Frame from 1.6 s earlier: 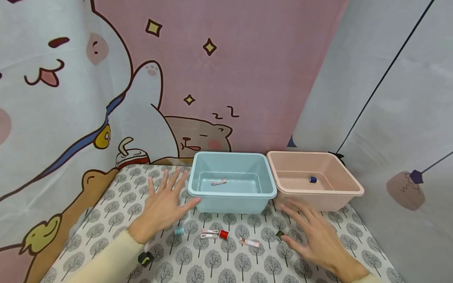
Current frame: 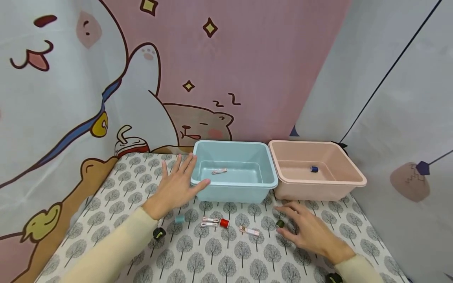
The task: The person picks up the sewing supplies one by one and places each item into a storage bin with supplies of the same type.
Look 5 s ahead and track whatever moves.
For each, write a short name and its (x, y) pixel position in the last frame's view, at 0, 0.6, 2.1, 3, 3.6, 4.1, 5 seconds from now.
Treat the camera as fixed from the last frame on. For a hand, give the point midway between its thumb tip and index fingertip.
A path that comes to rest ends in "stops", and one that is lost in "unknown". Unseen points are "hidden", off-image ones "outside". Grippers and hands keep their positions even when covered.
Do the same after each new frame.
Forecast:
dark green thread spool: (280, 224) (280, 224) (287, 212) (292, 194) (303, 174) (309, 162) (313, 147)
right hand: (281, 220) (282, 228) (289, 216) (296, 197) (306, 177) (313, 164) (316, 150)

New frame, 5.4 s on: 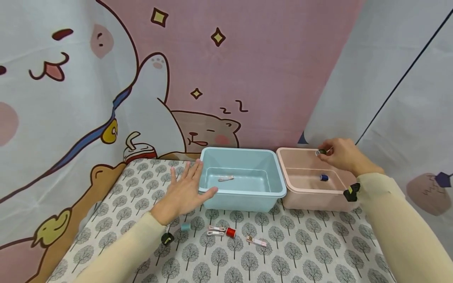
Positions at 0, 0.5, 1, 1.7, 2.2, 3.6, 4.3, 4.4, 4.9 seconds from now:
dark green thread spool: (321, 153) (317, 161) (306, 181) stops
right hand: (323, 154) (325, 156) (323, 155) (318, 156) (316, 163) (297, 197) (282, 216) (279, 220) (263, 235)

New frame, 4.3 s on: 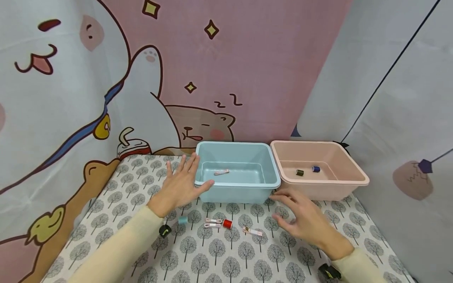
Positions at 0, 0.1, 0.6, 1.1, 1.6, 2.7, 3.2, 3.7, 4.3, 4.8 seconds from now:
small pink and white clip: (253, 231) (253, 231) (253, 231) (253, 231) (253, 231) (252, 226) (252, 221) (250, 213) (249, 203) (251, 192)
right hand: (277, 207) (274, 211) (259, 226) (254, 233) (252, 233) (254, 230) (254, 224) (254, 216) (252, 207) (256, 195)

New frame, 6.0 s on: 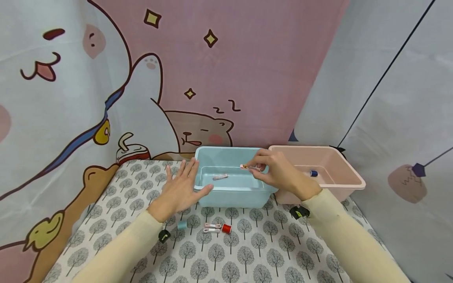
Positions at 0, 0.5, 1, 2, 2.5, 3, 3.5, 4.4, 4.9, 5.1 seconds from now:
small pink and white clip: (250, 167) (250, 158) (246, 149) (242, 145) (240, 152) (238, 179) stops
right hand: (254, 169) (252, 160) (249, 151) (244, 146) (243, 147) (243, 150) (245, 152) (246, 164) (244, 175) (243, 180)

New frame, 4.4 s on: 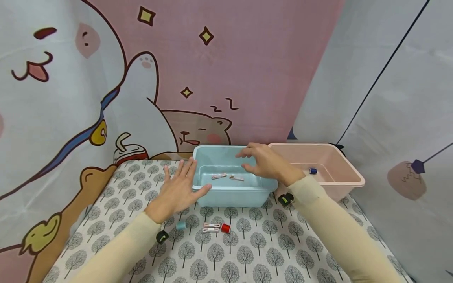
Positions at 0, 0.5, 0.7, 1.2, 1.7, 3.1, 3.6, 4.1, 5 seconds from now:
right hand: (244, 162) (243, 174) (242, 179) (240, 190) (239, 201) (230, 225) (228, 231) stops

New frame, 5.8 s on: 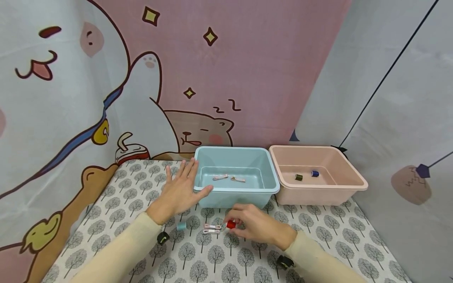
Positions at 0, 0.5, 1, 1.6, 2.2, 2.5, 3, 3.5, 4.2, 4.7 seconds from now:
red thread spool: (231, 224) (234, 221) (237, 216) (242, 209) (249, 203) (251, 200) (255, 194) (259, 188) (265, 181) (270, 176)
right hand: (231, 229) (235, 225) (238, 221) (244, 214) (251, 206) (253, 204) (257, 197) (260, 191) (266, 182) (272, 178)

